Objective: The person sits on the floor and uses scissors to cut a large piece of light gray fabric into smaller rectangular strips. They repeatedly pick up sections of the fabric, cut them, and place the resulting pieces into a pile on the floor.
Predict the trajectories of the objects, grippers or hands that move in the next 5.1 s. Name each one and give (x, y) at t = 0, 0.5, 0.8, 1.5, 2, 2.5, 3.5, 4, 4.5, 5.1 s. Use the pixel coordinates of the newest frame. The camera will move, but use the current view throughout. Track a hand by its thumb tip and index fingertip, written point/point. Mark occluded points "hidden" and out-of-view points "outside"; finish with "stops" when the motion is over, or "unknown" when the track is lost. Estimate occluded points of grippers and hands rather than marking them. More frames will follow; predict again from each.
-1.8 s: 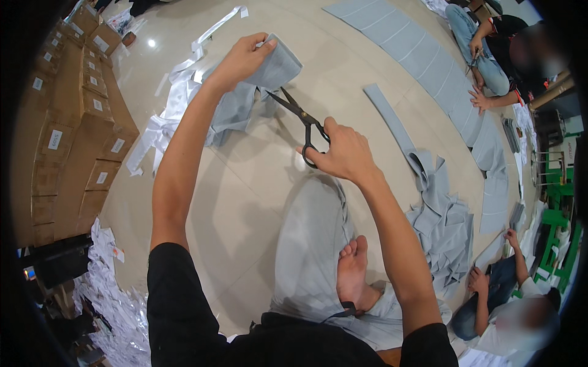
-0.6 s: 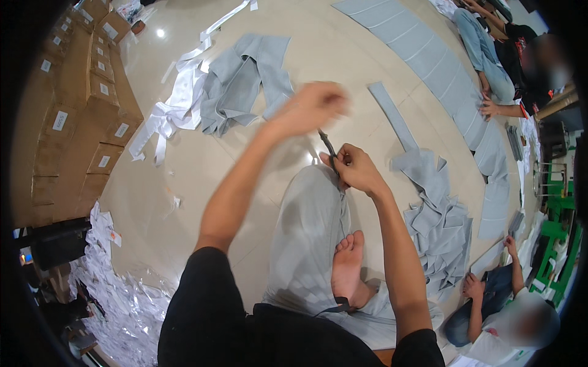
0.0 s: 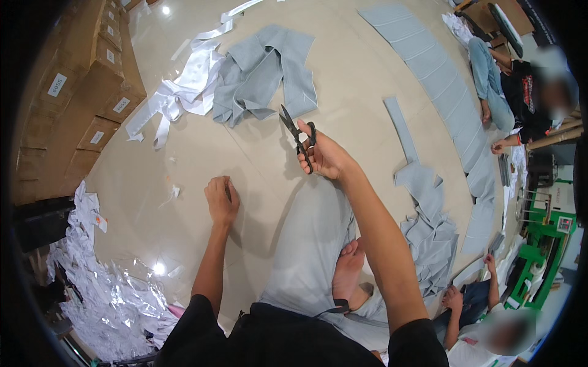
black tailor scissors: (298, 138) (293, 137) (318, 152) (377, 252) (378, 239) (312, 162) (293, 134) (323, 144) (310, 123) (284, 118)
gray fabric strip: (296, 73) (296, 73) (296, 73) (414, 180) (411, 217) (411, 217) (411, 217) hidden hidden hidden
gray fabric strip: hidden hidden (258, 88) (258, 88) (252, 87) (283, 72) (316, 82) (393, 153) stops
gray fabric strip: hidden hidden hidden hidden hidden hidden hidden (259, 101) (239, 91) (263, 57)
left hand: (230, 185)/(230, 179) (231, 183)/(230, 179) (242, 175)/(240, 170) (397, 158)/(399, 146) (253, 119)/(249, 115) (290, 72)/(287, 74) (323, 74)/(322, 73) (330, 134)/(333, 126) (253, 109)/(251, 101) (265, 42)/(260, 46)
right hand: (300, 122)/(305, 150) (289, 127)/(295, 151) (326, 153)/(321, 177) (388, 268)/(372, 269) (385, 259)/(374, 259) (310, 195)/(336, 182) (289, 161)/(312, 163) (307, 146)/(321, 154) (301, 149)/(320, 157) (279, 150)/(306, 142)

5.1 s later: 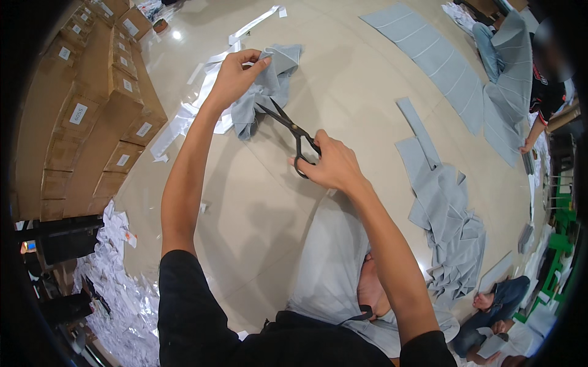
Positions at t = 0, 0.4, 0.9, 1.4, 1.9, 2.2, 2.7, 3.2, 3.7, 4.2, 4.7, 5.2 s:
black tailor scissors: (296, 131) (296, 128) (313, 161) (317, 142) (291, 126) (289, 120) (296, 125) (300, 156) (306, 140) (291, 140) (286, 132) (286, 140)
gray fabric strip: (268, 75) (272, 78) (429, 199) (429, 199) (429, 199) (429, 199) (429, 199) hidden hidden hidden hidden hidden
gray fabric strip: hidden hidden (253, 105) (262, 88) (268, 75) (271, 75) (273, 72) (409, 183) (407, 219) stops
gray fabric strip: hidden hidden hidden hidden hidden hidden hidden (260, 109) (256, 104) (260, 76) (265, 81) (257, 89)
left hand: (268, 61)/(264, 65) (279, 59)/(275, 61) (334, 114)/(336, 110) (266, 97)/(262, 97) (255, 72)/(252, 78) (257, 71)/(254, 78) (265, 66)/(262, 71) (384, 131)/(386, 127) (251, 104)/(243, 102) (250, 76)/(244, 79) (257, 80)/(250, 81) (271, 71)/(263, 72)
right hand: (294, 163)/(321, 152) (295, 156)/(317, 151) (305, 165)/(327, 168) (313, 162)/(333, 167) (297, 155)/(311, 142) (291, 147)/(305, 137) (291, 150)/(309, 144) (298, 167)/(315, 166) (300, 163)/(320, 165) (289, 168)/(311, 160) (284, 160)/(305, 153) (285, 166)/(303, 161)

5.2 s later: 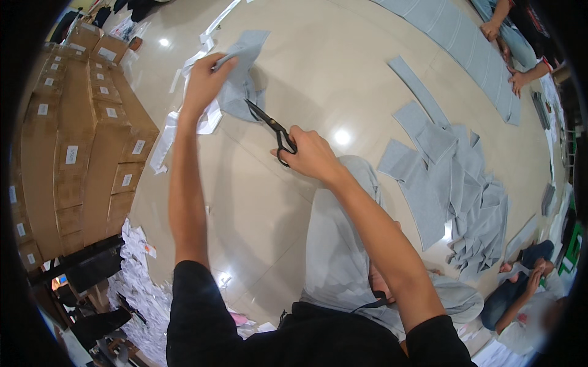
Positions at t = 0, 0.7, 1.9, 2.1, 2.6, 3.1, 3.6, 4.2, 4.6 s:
black tailor scissors: (275, 127) (295, 113) (277, 126) (272, 128) (269, 125) (272, 123) (291, 138) (439, 259) (458, 264)
gray fabric strip: (233, 81) (458, 167) (458, 167) (458, 167) (458, 167) (458, 167) (458, 167) hidden hidden
gray fabric strip: hidden (241, 85) (228, 76) (231, 75) (248, 74) (253, 75) (248, 78) (404, 132) (419, 149)
pile of gray fabric strips: (469, 202) (469, 202) (469, 202) (469, 202) (469, 202) (469, 202) (469, 202) (469, 202) (476, 221)
left hand: (241, 59)/(236, 62) (259, 104)/(246, 101) (210, 81)/(212, 82) (210, 77)/(214, 80) (231, 77)/(232, 79) (240, 78)/(237, 82) (237, 49)/(237, 53) (370, 141)/(370, 133) (419, 193)/(415, 150)
right hand: (277, 154)/(297, 146) (289, 135)/(311, 139) (277, 153)/(300, 147) (274, 160)/(298, 146) (273, 160)/(296, 143) (276, 158)/(294, 142) (293, 165)/(312, 162) (433, 267)/(431, 271) (450, 275)/(446, 276)

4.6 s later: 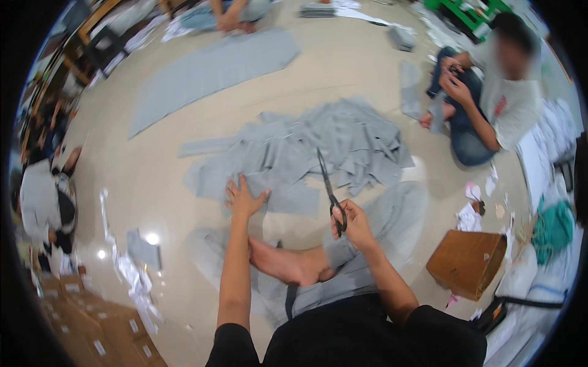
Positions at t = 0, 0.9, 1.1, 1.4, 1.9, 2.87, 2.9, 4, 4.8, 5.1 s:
black tailor scissors: (331, 195) (387, 176) (394, 180) (431, 191) hidden hidden hidden hidden hidden hidden
gray fabric strip: (234, 176) (301, 160) (290, 163) stops
gray fabric strip: (144, 249) (144, 249) (144, 249) (144, 249) (143, 248) (126, 256) (122, 255) (193, 190) stops
pile of gray fabric strips: (326, 149) (354, 143) (364, 139) stops
left hand: (267, 195)/(235, 179) (336, 172)/(316, 145) (326, 172)/(315, 153) (194, 213)/(183, 208) (170, 237)/(157, 244) (109, 245)/(108, 229) (101, 243)/(100, 224) (175, 239)/(169, 237) (174, 240)/(173, 239) (173, 245)/(171, 243)
right hand: (334, 210)/(338, 213) (393, 195)/(383, 203) (405, 199)/(394, 202) (435, 203)/(430, 208) (405, 243)/(412, 240) (190, 240)/(166, 187) (182, 245)/(156, 197) (231, 168)/(229, 162) (213, 169)/(210, 162) (214, 168)/(211, 161)

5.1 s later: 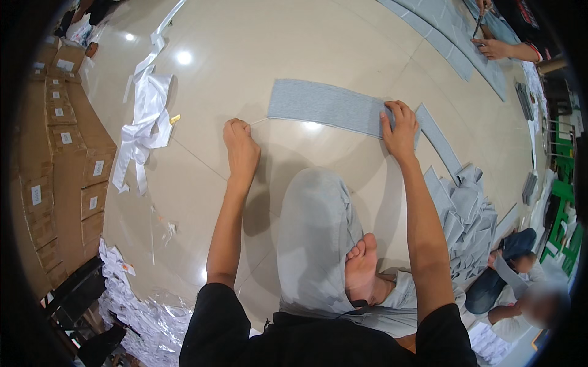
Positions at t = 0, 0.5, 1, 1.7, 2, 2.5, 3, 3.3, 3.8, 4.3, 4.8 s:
gray fabric strip: (331, 106) (348, 105) stops
left hand: (246, 130)/(247, 126) (237, 129)/(236, 126) (232, 112)/(218, 101) (230, 117)/(226, 117) (231, 118)/(227, 112) (247, 110)/(245, 91) (286, 114)/(271, 83) (279, 120)/(256, 91) (278, 131)/(256, 103) (281, 130)/(249, 107) (287, 131)/(264, 103)
right hand: (384, 115)/(388, 105) (391, 145)/(396, 134) (357, 265)/(366, 248) (349, 262)/(358, 241) (348, 262)/(360, 241) (343, 253)/(354, 233) (344, 252)/(349, 231) (344, 257)/(346, 235) (348, 260)/(353, 237) (354, 263)/(364, 242) (357, 261)/(367, 242)

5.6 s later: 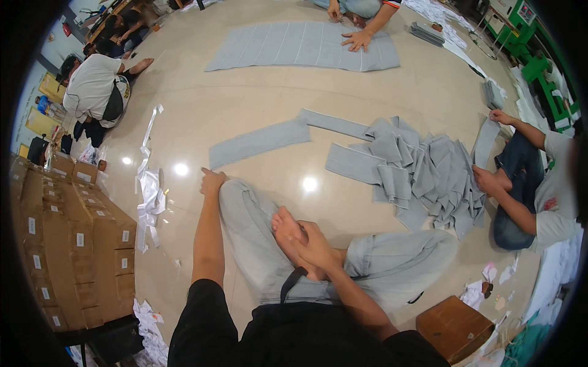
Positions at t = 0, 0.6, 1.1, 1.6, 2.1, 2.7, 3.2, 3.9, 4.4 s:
white thread: hidden hidden (206, 174) (206, 174) (208, 174) (199, 177) (211, 206) (273, 215) (265, 146)
left hand: (221, 176)/(201, 169) (201, 178)/(200, 174) (205, 180)/(203, 179) (201, 178)/(200, 178) (206, 180)/(205, 179) (189, 185)/(191, 186) (162, 225)/(159, 223) (132, 268)/(127, 262) (256, 159)/(257, 150)
right hand: (291, 239)/(299, 223) (302, 182)/(309, 171) (298, 140)/(296, 125) (300, 136)/(299, 121) (300, 135)/(299, 120) unknown

